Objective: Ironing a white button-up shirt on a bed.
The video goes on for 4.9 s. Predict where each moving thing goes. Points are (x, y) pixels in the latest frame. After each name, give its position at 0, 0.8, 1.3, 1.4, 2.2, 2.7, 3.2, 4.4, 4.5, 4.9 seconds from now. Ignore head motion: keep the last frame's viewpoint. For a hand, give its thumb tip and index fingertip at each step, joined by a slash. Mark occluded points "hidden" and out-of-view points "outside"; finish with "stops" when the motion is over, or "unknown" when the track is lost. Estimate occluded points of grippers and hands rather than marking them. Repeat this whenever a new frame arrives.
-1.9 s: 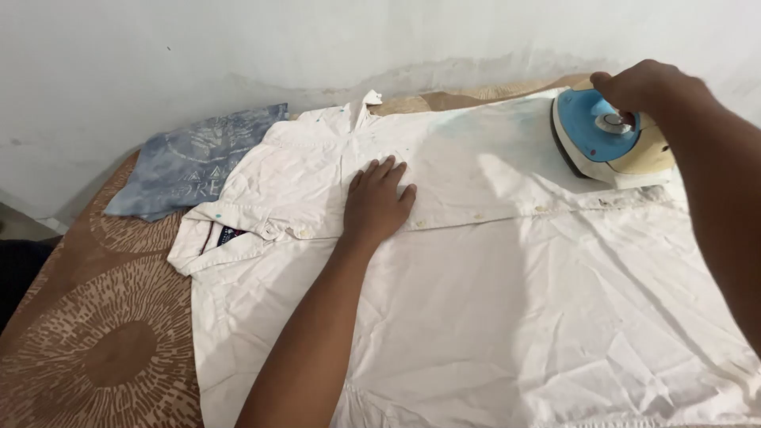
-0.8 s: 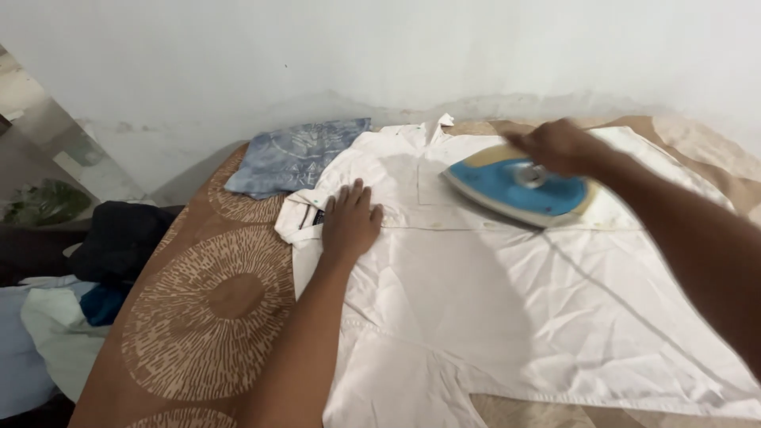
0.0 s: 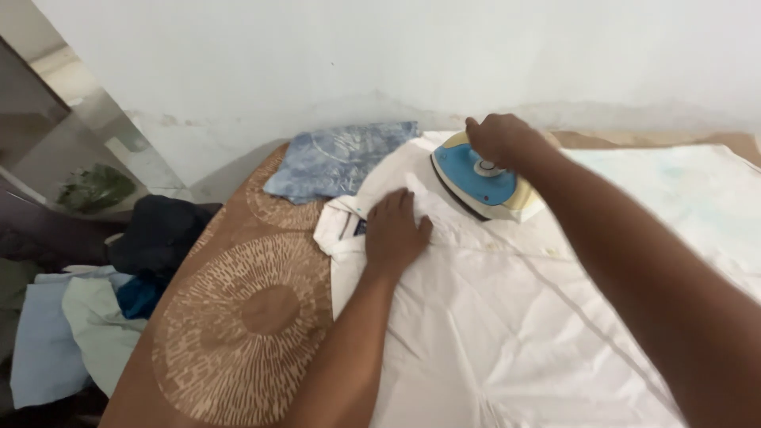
blue and cream clothes iron: (485, 176) (519, 160) (535, 179) (545, 196) (474, 160) (592, 201) (613, 173) (682, 176) (676, 170) (748, 219)
left hand: (425, 219)/(410, 193) (460, 223)/(465, 206) (457, 232)/(462, 215) (449, 227)/(456, 213) (452, 227)/(446, 202) (449, 229)/(448, 211) (460, 227)/(454, 205) (562, 212)/(547, 183) stops
right hand: (470, 118)/(487, 143) (511, 100)/(528, 132) (518, 124)/(544, 166) (529, 141)/(558, 179) (464, 103)/(484, 127) (583, 143)/(602, 170) (588, 132)/(632, 151) (661, 134)/(700, 161) (656, 130)/(695, 151) (717, 172)/outside

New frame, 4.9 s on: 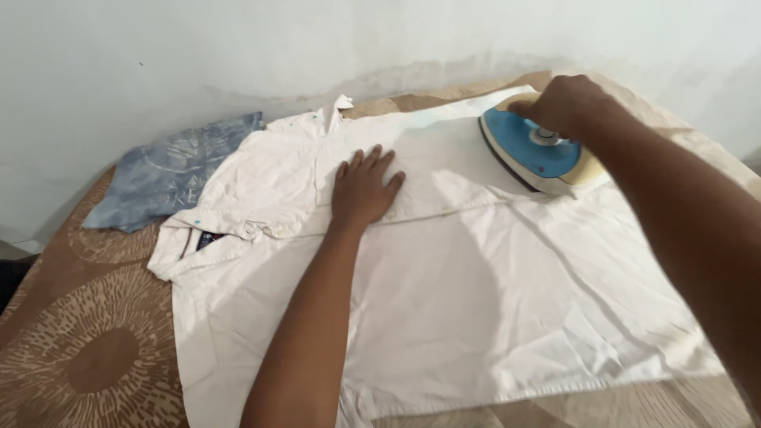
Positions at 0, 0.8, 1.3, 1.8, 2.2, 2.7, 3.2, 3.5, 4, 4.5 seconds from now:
blue and cream clothes iron: (540, 145) (531, 112) (590, 147) (554, 111) (572, 124) (614, 152) (561, 105) (526, 118) (379, 173) (507, 147)
left hand: (402, 177)/(391, 153) (395, 172)/(383, 149) (390, 174)/(375, 156) (385, 175)/(370, 155) (382, 171)/(371, 154) (382, 177)/(373, 162) (378, 173)/(370, 159) (368, 175)/(357, 172) (338, 201)/(325, 176) (336, 205)/(322, 180)
right hand: (507, 111)/(548, 127) (503, 77)/(542, 81) (561, 113)/(606, 125) (529, 78)/(567, 89) (542, 93)/(580, 102) (586, 117)/(633, 136) (537, 76)/(582, 84) (488, 90)/(531, 98) (344, 133)/(376, 138) (487, 102)/(520, 117)

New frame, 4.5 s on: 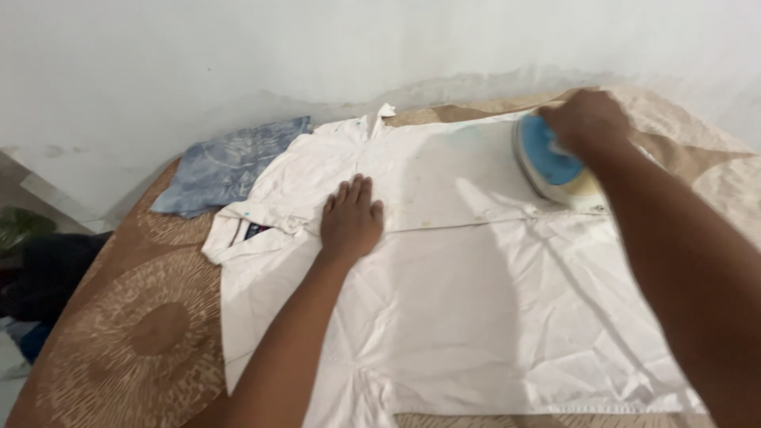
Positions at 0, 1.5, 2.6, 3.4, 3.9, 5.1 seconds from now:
blue and cream clothes iron: (556, 158) (359, 141) (416, 156) (448, 203) (427, 277) (441, 273)
left hand: (378, 204)/(366, 179) (372, 196)/(343, 175) (366, 200)/(350, 177) (364, 198)/(355, 177) (355, 226)/(361, 211) (352, 220)/(345, 200)
right hand: (539, 112)/(573, 128) (326, 117)/(364, 122) (386, 139)/(424, 134) (418, 190)/(465, 189) (404, 243)/(432, 248) (422, 243)/(436, 220)

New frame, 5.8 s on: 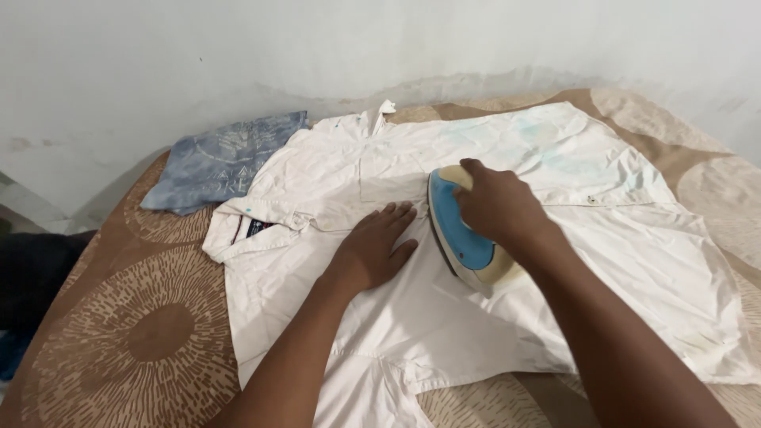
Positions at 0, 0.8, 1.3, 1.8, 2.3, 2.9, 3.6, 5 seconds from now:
blue and cream clothes iron: (471, 231) (651, 365) outside (493, 303) (693, 288) (600, 229) (579, 208) (503, 150)
left hand: (412, 243)/(411, 210) (559, 414)/(544, 311) (586, 357)/(584, 331) (379, 218)/(383, 198) (383, 219)/(386, 195) (391, 226)/(389, 202) (387, 226)/(383, 197) (384, 197)/(371, 169)
right hand: (458, 193)/(466, 165) (638, 325)/(627, 270) outside (477, 272)/(471, 216) (689, 254)/(698, 211) (590, 198)/(601, 152) (591, 175)/(583, 141) (504, 109)/(510, 104)

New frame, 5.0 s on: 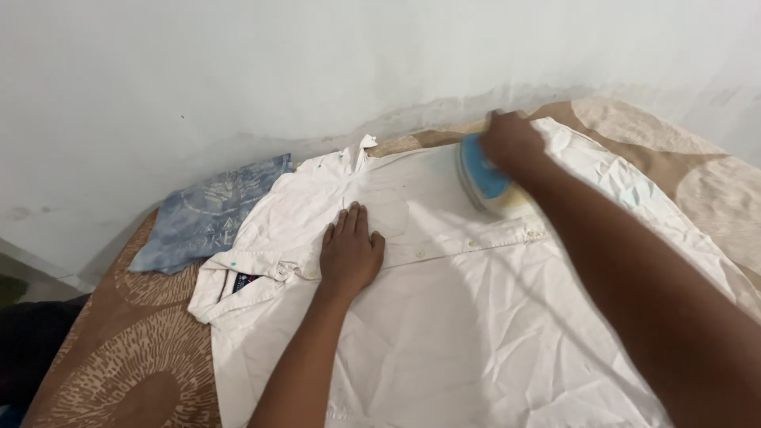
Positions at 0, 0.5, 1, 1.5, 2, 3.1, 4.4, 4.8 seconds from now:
blue and cream clothes iron: (493, 174) (579, 147) (593, 159) (618, 151) (641, 165) (640, 201) (697, 232) (706, 230)
left hand: (375, 235)/(359, 207) (404, 180)/(394, 164) (409, 183)/(398, 161) (418, 185)/(401, 163) (411, 176)/(405, 171) (399, 266)/(393, 241) stops
right hand: (488, 133)/(495, 126) (566, 116)/(581, 101) (578, 128)/(592, 112) (602, 126)/(617, 107) (627, 134)/(641, 111) (624, 170)/(631, 147) (694, 189)/(720, 161) (715, 199)/(755, 162)

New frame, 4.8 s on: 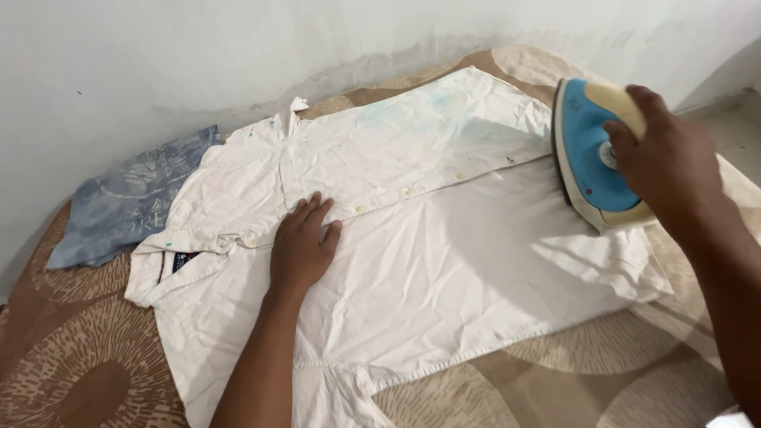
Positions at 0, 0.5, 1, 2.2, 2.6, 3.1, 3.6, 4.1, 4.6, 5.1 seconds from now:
blue and cream clothes iron: (606, 157) (692, 212) (494, 263) (581, 165) (536, 125) (590, 146) (523, 189) (273, 295) (374, 328) (287, 335)
left hand: (337, 225)/(329, 201) (333, 219)/(326, 199) (334, 221)/(329, 200) (331, 229)/(324, 206) (326, 231)/(321, 210) (324, 225)/(319, 206) (256, 250)/(250, 227) (183, 246)/(197, 236) (187, 265)/(187, 251) (162, 264)/(177, 251)
right hand: (612, 126)/(643, 90) (679, 173)/(706, 138) (473, 232)/(465, 191) (570, 124)/(574, 95) (528, 92)/(534, 67) (601, 106)/(609, 84) (507, 173)/(513, 137) (224, 294)/(262, 265) (330, 327)/(364, 298) (243, 339)/(283, 303)

